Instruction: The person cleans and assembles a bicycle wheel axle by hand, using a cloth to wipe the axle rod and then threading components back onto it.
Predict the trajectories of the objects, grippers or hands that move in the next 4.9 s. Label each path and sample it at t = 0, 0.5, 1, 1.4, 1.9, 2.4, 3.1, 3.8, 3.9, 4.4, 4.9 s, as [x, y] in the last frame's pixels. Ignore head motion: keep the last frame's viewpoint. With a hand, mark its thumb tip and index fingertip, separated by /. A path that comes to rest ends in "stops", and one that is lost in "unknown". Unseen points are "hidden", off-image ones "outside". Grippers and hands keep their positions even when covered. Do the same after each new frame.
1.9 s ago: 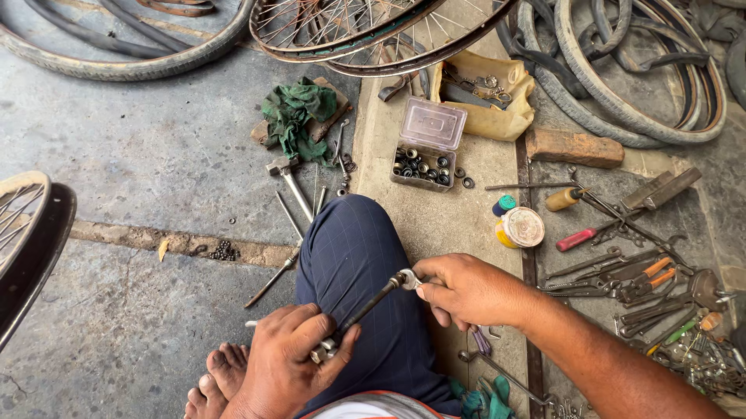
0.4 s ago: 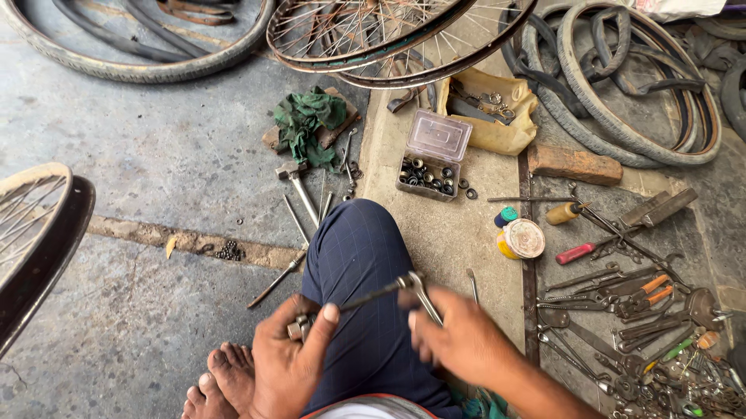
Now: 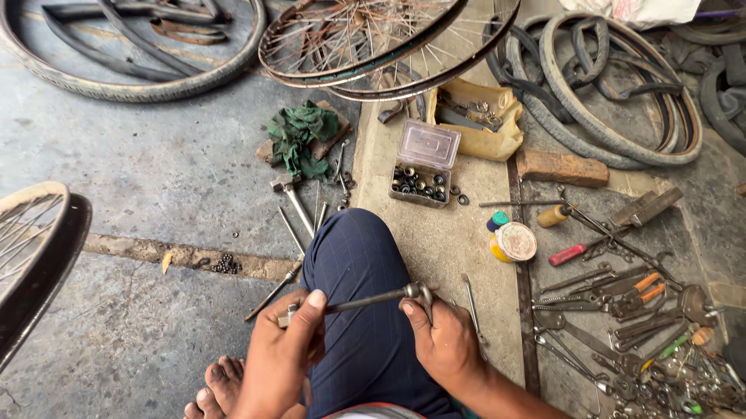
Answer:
steel bicycle axle rod: [353, 305] [328, 287] [328, 321] [354, 338] [361, 339] [353, 330] [378, 367] [387, 374] [388, 376] [395, 383] [383, 367]
silver-handled pliers: [294, 332] [258, 379] [236, 350] [229, 335] [242, 335] [241, 329] [266, 348] [279, 347] [282, 347] [300, 353] [287, 335]
short open-end spanner: [432, 317] [409, 235] [417, 290] [436, 305] [434, 306] [482, 299] [507, 315] stops
long offset ring spanner: [497, 389] [497, 389] [497, 389] [497, 389] [497, 389] [497, 389] [502, 366] [502, 376] [504, 377] [502, 378] [488, 376]
small axle nut: [420, 290] [382, 284] [379, 277] [388, 294] [392, 296] [387, 297] [416, 328] hidden hidden hidden hidden
left hand: [317, 297]/[317, 329] [272, 274]/[272, 313] [317, 345]/[282, 352] [340, 375]/[314, 374] [348, 373]/[326, 372] [320, 373]/[308, 358] [356, 393]/[336, 379] [344, 413]/[353, 399] [343, 418]/[353, 402] outside/[358, 418] [346, 405]/[340, 396]
right hand: [409, 304]/[410, 303] [395, 215]/[397, 200] [402, 293]/[388, 286] [412, 304]/[402, 305] [411, 308]/[418, 316] [467, 299]/[465, 290] [470, 351]/[467, 334] [439, 344]/[412, 325] [440, 346]/[413, 329] [444, 353]/[413, 343] [436, 338]/[415, 323]

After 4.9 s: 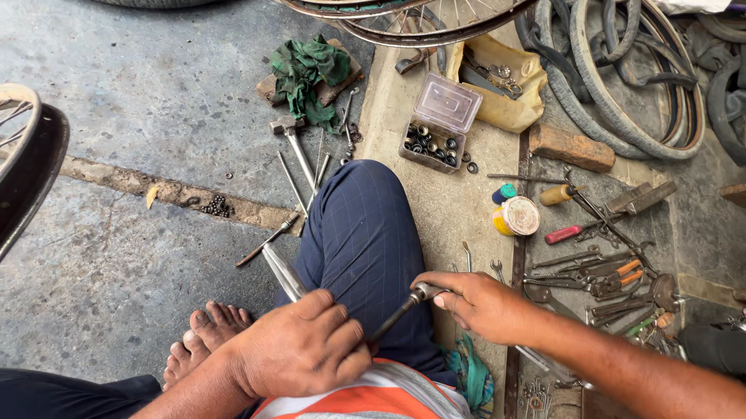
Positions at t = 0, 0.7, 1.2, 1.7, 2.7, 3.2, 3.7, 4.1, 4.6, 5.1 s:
steel bicycle axle rod: [389, 322] [344, 253] [315, 287] [262, 174] [198, 213] [218, 246] [209, 242] [303, 318] [240, 292] [221, 264]
silver-handled pliers: [291, 285] [246, 263] [237, 268] [189, 262] [90, 234] [104, 332] [83, 340] [178, 303] [67, 386] [50, 379]
long offset ring spanner: [501, 338] [444, 274] [408, 244] [384, 234] [359, 198] [380, 219] [371, 217] [394, 252] [347, 229] [336, 214]
left hand: [349, 357]/[344, 348] [326, 277]/[283, 286] [283, 255]/[271, 272] [220, 174]/[224, 212] [188, 208]/[159, 236] [209, 233]/[172, 246] [192, 226]/[173, 250] [258, 302]/[228, 311] [189, 285]/[165, 306] [159, 246]/[119, 282]
right hand: [438, 299]/[416, 283] [423, 323]/[418, 321] [365, 160]/[347, 153] [360, 283]/[358, 275] [391, 180]/[398, 177] [402, 176]/[400, 164] [393, 179]/[401, 172] [360, 152]/[367, 150] [342, 137]/[332, 136] [343, 146]/[329, 143]

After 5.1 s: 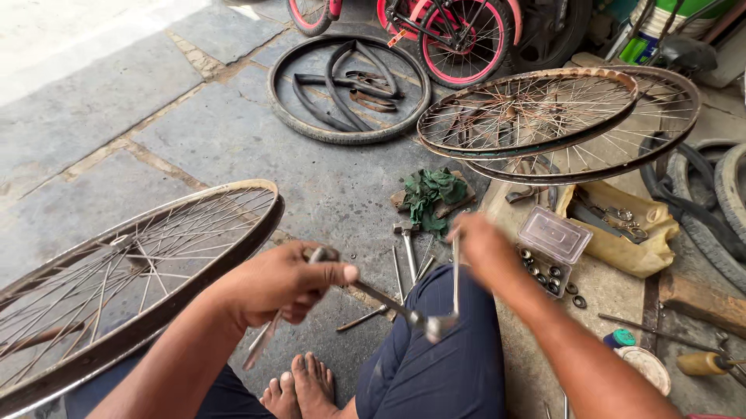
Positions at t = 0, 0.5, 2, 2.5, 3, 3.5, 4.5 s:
steel bicycle axle rod: [371, 291] [324, 198] [346, 221] [344, 222] [362, 258] [351, 236] [344, 197]
silver-handled pliers: [273, 322] [262, 204] [294, 230] [290, 231] [277, 302] [262, 288] [293, 254]
long offset ring spanner: [456, 277] [434, 259] [459, 260] [453, 261] [452, 257] [428, 254] [489, 204]
left hand: [345, 267]/[316, 282] [316, 195]/[282, 222] [342, 228]/[311, 234] [337, 228]/[310, 239] [339, 239]/[309, 260] [319, 215]/[285, 241] [326, 196]/[312, 217]
right hand: [465, 241]/[455, 237] [463, 297]/[466, 304] [483, 291]/[489, 280] [479, 293]/[489, 287] [439, 231]/[439, 230] [418, 260]/[409, 227] [488, 205]/[470, 193]

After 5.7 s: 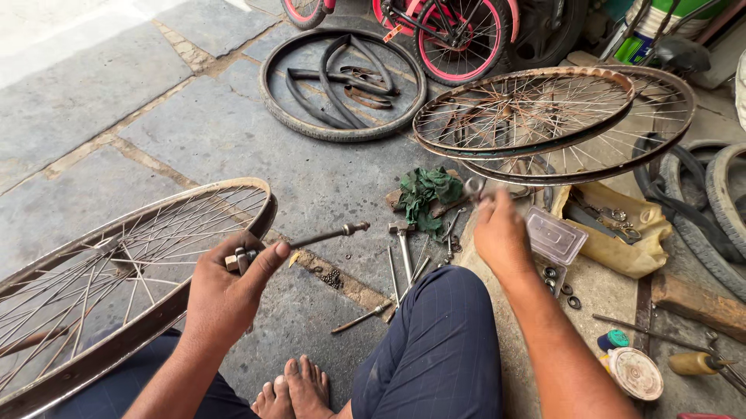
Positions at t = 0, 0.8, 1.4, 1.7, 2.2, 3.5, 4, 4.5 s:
steel bicycle axle rod: [301, 243] [345, 292] [314, 205] [305, 239] [329, 265] [309, 224] [303, 253] [307, 296]
silver-handled pliers: [242, 270] [269, 291] [287, 289] [256, 298] [261, 281] [261, 295] [236, 314] [215, 355]
long offset ring spanner: [495, 192] [472, 331] [408, 296] [429, 262] [428, 297] [406, 272] [414, 255] [412, 258]
small axle nut: [362, 226] [374, 196] [384, 168] hidden hidden hidden hidden hidden
left hand: [287, 249]/[272, 267] [338, 308]/[306, 310] [281, 216]/[287, 246] [282, 241]/[276, 261] [319, 280]/[287, 286] [293, 224]/[283, 245] [292, 251]/[272, 273] [296, 281]/[272, 301]
right hand: [478, 206]/[480, 202] [424, 282]/[405, 258] [404, 336]/[398, 331] [420, 307]/[412, 284] [439, 340]/[421, 304] [421, 326]/[427, 316] [449, 262]/[450, 253] [450, 222]/[444, 217]

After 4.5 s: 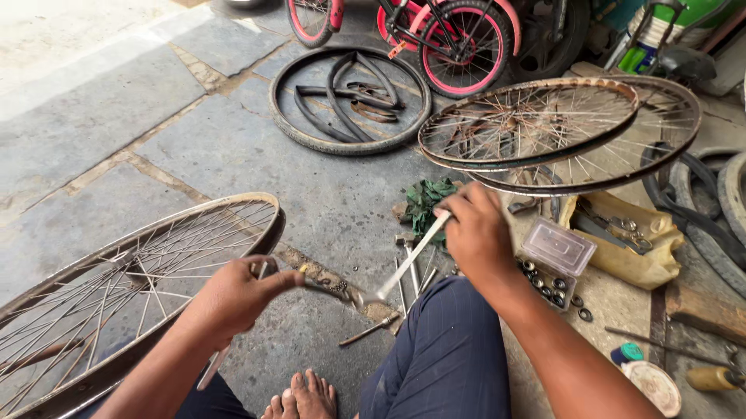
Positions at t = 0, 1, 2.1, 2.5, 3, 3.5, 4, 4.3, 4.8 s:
steel bicycle axle rod: [315, 286] [359, 305] [377, 238] [393, 262] [391, 273] [394, 280] [383, 261] [387, 265] [389, 268]
silver-handled pliers: [227, 340] [257, 337] [328, 288] [338, 292] [335, 317] [334, 319] [332, 303] [347, 273] [349, 274]
long offset ring spanner: [416, 251] [423, 282] [568, 336] [525, 374] stops
left hand: [304, 272]/[282, 291] [343, 283]/[320, 294] [362, 238]/[347, 258] [374, 260]/[360, 274] [366, 261]/[344, 283] [373, 264]/[353, 282] [367, 257]/[355, 276] [380, 270]/[359, 278] [380, 270]/[363, 279]
right hand: [452, 215]/[447, 210] [435, 237]/[414, 235] [295, 363]/[310, 358] [352, 333]/[354, 333] [444, 290]/[451, 279] [457, 286]/[450, 302] [514, 307]/[517, 300] [477, 271]/[477, 251] [419, 283]/[421, 241]

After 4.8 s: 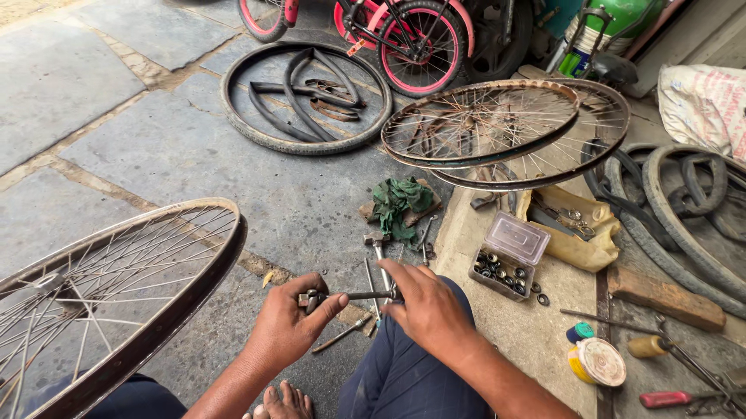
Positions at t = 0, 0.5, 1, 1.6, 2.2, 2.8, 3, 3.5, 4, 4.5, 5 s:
steel bicycle axle rod: [353, 296] [353, 293] [347, 289] [341, 281] [347, 280] [347, 287] [352, 295] [358, 305] [354, 297] stops
silver-handled pliers: [310, 305] [309, 304] [305, 302] [291, 334] [306, 352] [300, 356] [308, 304] [313, 314] [305, 320] [310, 363] [308, 367]
left hand: [344, 299]/[326, 308] [343, 297]/[325, 307] [340, 294]/[322, 305] [327, 279]/[313, 299] [330, 276]/[318, 299] [329, 280]/[317, 305] [340, 294]/[317, 308] [343, 303]/[318, 313] [334, 289]/[322, 306] [334, 286]/[322, 309] [331, 287]/[321, 315]
right hand: [385, 309]/[385, 266] [386, 299]/[395, 283] [378, 295]/[392, 274] [381, 286]/[386, 264] [392, 276]/[389, 257] [386, 293]/[385, 272] [384, 298]/[383, 286] [384, 316]/[381, 302] [387, 306]/[394, 293] [395, 303]/[405, 292] [390, 298]/[395, 285]

